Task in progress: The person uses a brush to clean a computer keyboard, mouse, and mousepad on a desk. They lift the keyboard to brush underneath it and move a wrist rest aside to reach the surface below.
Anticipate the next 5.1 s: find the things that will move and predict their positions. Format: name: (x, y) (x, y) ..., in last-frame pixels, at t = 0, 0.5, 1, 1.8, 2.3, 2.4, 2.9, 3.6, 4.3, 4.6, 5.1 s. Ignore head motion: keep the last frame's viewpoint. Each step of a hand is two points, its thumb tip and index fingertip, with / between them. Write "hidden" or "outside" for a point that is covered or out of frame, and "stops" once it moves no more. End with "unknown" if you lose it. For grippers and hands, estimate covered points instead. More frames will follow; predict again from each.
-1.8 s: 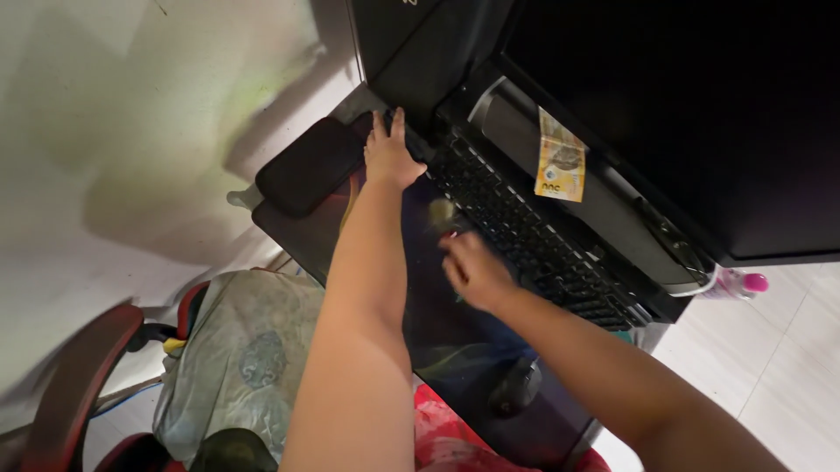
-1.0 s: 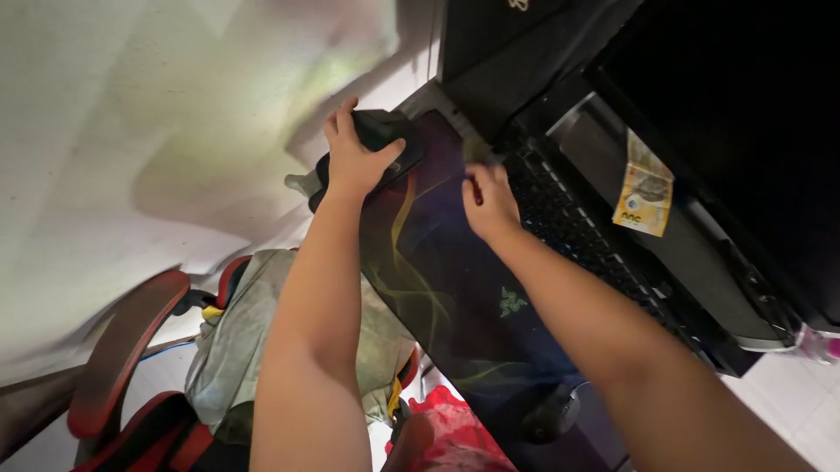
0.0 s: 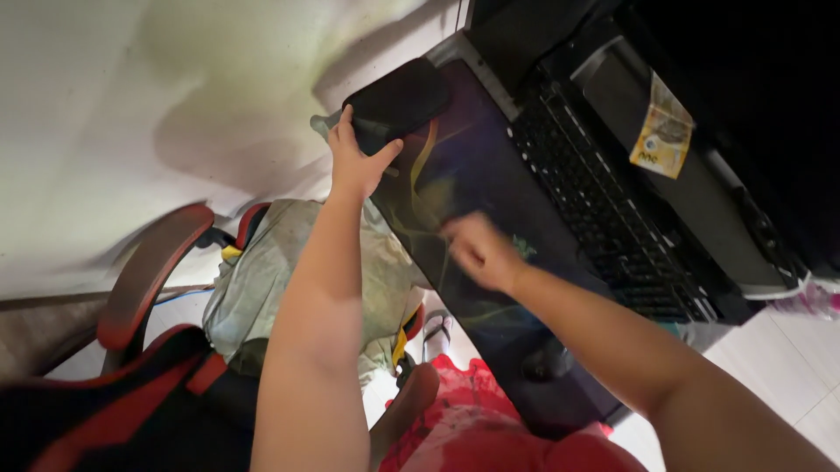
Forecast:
small red-handled brush: (446, 231) (504, 258) (537, 323) (569, 317) (521, 348) (576, 328) (565, 335) (526, 296) (595, 327) (579, 326) (553, 359)
small black case with silver strip: (374, 144) (394, 192) (449, 219) (477, 205) (497, 217) (498, 219) (520, 219) (493, 214) (481, 214) (512, 227) (539, 251)
left hand: (398, 145)/(344, 104) (420, 196)/(363, 156) (479, 223)/(421, 174) (494, 222)/(465, 157) (522, 233)/(491, 167) (524, 237)/(494, 170) (544, 236)/(518, 167) (518, 232)/(489, 165) (502, 228)/(478, 164) (533, 246)/(512, 179) (556, 273)/(543, 201)
right hand: (467, 232)/(461, 219) (510, 288)/(505, 276) (536, 342)/(530, 327) (538, 337)/(540, 322) (544, 355)/(539, 339) (551, 354)/(549, 337) (566, 344)/(567, 332) (530, 315)/(531, 299) (553, 347)/(562, 336) (551, 356)/(550, 342) (554, 371)/(554, 356)

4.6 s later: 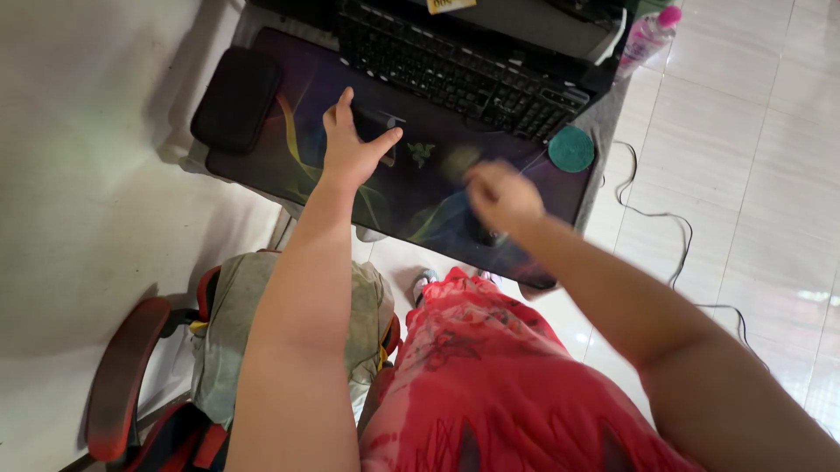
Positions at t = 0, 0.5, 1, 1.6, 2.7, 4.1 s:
small red-handled brush: (472, 177) (469, 216) (599, 198) (585, 206) (513, 213) (536, 188)
small black case with silver strip: (377, 131) (427, 139) (431, 145) (446, 141) stops
black wired mouse: (487, 228) (487, 228) (487, 228) (493, 218) (519, 152) (501, 155)
left hand: (397, 134)/(345, 89) (438, 147)/(387, 92) (434, 150)/(379, 99) (501, 217)/(464, 176) (534, 147)/(501, 125) (518, 148)/(492, 130)
right hand: (465, 215)/(460, 205) (475, 226)/(469, 215) (607, 205)/(595, 197) (580, 220)/(574, 209) (523, 226)/(513, 219) (491, 216)/(498, 205)

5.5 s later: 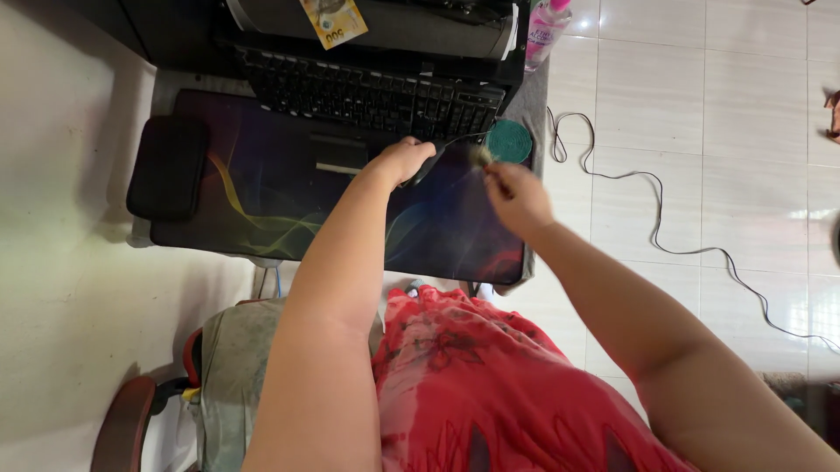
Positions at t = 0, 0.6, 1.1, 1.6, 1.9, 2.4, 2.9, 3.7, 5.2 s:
small red-handled brush: (492, 172) (464, 275) (469, 206) (511, 180) (512, 217) (574, 205) (549, 163) (515, 154) (528, 197)
black wired mouse: (423, 164) (435, 158) (430, 167) (429, 170) (422, 167) (394, 185) stops
round teal coaster: (508, 142) (508, 142) (508, 142) (508, 142) (508, 142) (495, 170) (505, 171) (481, 190) (410, 150)
left hand: (433, 152)/(423, 153) (445, 170)/(425, 136) (430, 191)/(418, 141) (420, 194)/(419, 145) (437, 191)/(430, 154) (500, 193)/(488, 183) (483, 189)/(485, 183) (454, 195)/(460, 197) (397, 149)/(406, 155)
right hand: (481, 203)/(478, 196) (471, 252)/(464, 249) (476, 236)/(472, 231) (503, 222)/(495, 214) (521, 239)/(514, 235) (587, 210)/(575, 206) (550, 170)/(541, 169) (531, 144)/(523, 147) (499, 210)/(501, 216)

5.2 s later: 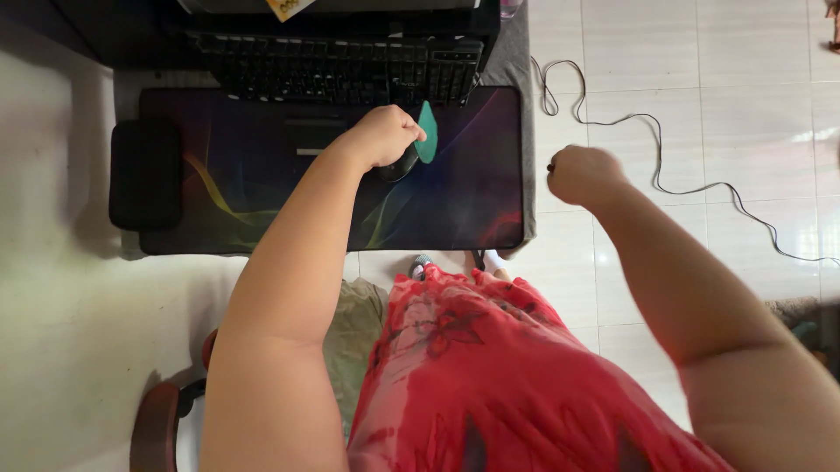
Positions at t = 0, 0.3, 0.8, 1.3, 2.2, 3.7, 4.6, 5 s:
small red-handled brush: (551, 167) (446, 228) (482, 210) (519, 131) (502, 94) (422, 215) (436, 162) (423, 216)
black wired mouse: (398, 161) (398, 161) (398, 161) (398, 161) hidden (389, 200) (403, 192) (406, 194)
round teal coaster: (427, 132) (426, 127) (421, 123) (427, 124) (459, 128) (495, 182) stops
left hand: (409, 132)/(418, 137) (410, 128)/(420, 132) (411, 129)/(420, 135) (417, 128)/(425, 135) (430, 137)/(439, 146) (399, 218)/(360, 187) (417, 214)/(355, 171) (335, 183)/(322, 170)
right hand: (522, 183)/(524, 190) (461, 214)/(458, 219) (484, 204)/(489, 202) (496, 148)/(492, 148) (509, 95)/(502, 100) (431, 215)/(429, 217) (438, 188)/(435, 189) (445, 235)/(441, 232)

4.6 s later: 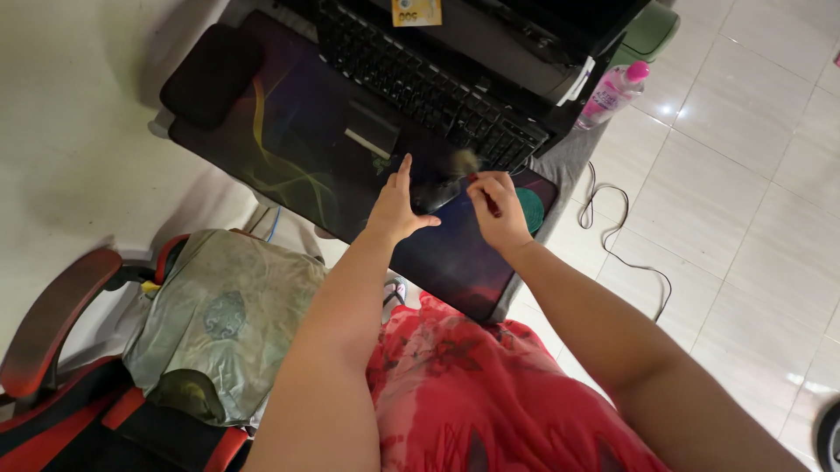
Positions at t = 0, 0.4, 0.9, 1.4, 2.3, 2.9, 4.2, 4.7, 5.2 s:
small red-handled brush: (476, 181) (442, 220) (485, 190) (484, 216) (482, 213) (595, 230) (270, 144) (219, 67) (228, 36)
black wired mouse: (436, 191) (437, 194) (446, 188) (447, 179) (467, 167) (509, 253) hidden hidden hidden
black padded wrist rest: (211, 76) (211, 76) (211, 76) (211, 76) (211, 76) (211, 76) (133, 25) (171, 33) (163, 40)
left hand: (436, 219)/(403, 157) (382, 156)/(376, 142) (436, 149)/(436, 151) (454, 187)/(444, 158) (487, 172)/(467, 139) (512, 280)/(506, 223) (250, 105)/(202, 79) (238, 104)/(238, 104) (240, 109)/(240, 109)
right hand: (467, 204)/(464, 202) (452, 245)/(450, 241) (478, 228)/(474, 222) (491, 236)/(487, 236) (474, 260)/(472, 253) (590, 239)/(586, 240) (276, 125)/(276, 123) (235, 79)/(227, 79) (237, 65)/(234, 68)

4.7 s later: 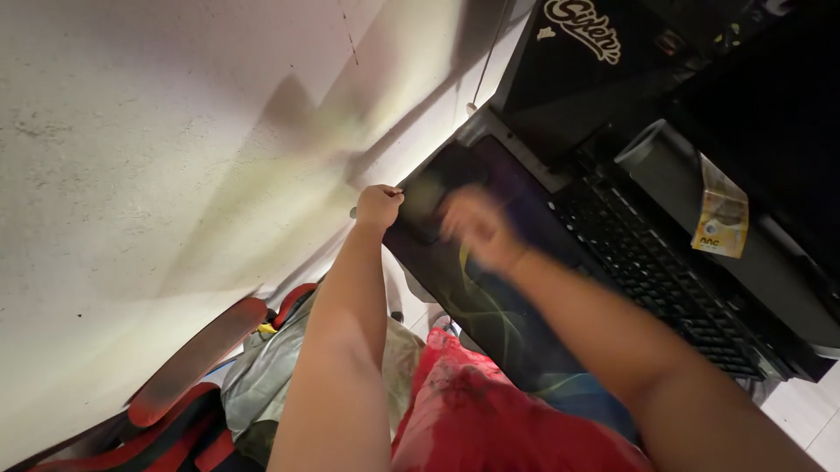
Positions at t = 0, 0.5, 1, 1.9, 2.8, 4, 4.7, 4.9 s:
small red-handled brush: (446, 210) (464, 180) (451, 213) (474, 222) (542, 164) (537, 200) (499, 168) (456, 168)
black padded wrist rest: (441, 191) (437, 204) (442, 197) (432, 170) (422, 178) (408, 140) (401, 133) (403, 134)
left hand: (401, 197)/(399, 194) (403, 204)/(401, 202) (404, 206)/(402, 203) (400, 197)/(398, 197) (384, 186)/(384, 185) (375, 156)/(372, 150) (372, 151)/(368, 146) (371, 150)/(367, 144)
right hand: (456, 226)/(451, 225) (460, 209)/(456, 210) (467, 216)/(465, 220) (493, 233)/(491, 235) (513, 168)/(511, 168) (531, 203)/(531, 203) (486, 166)/(487, 163) (470, 173)/(467, 175)

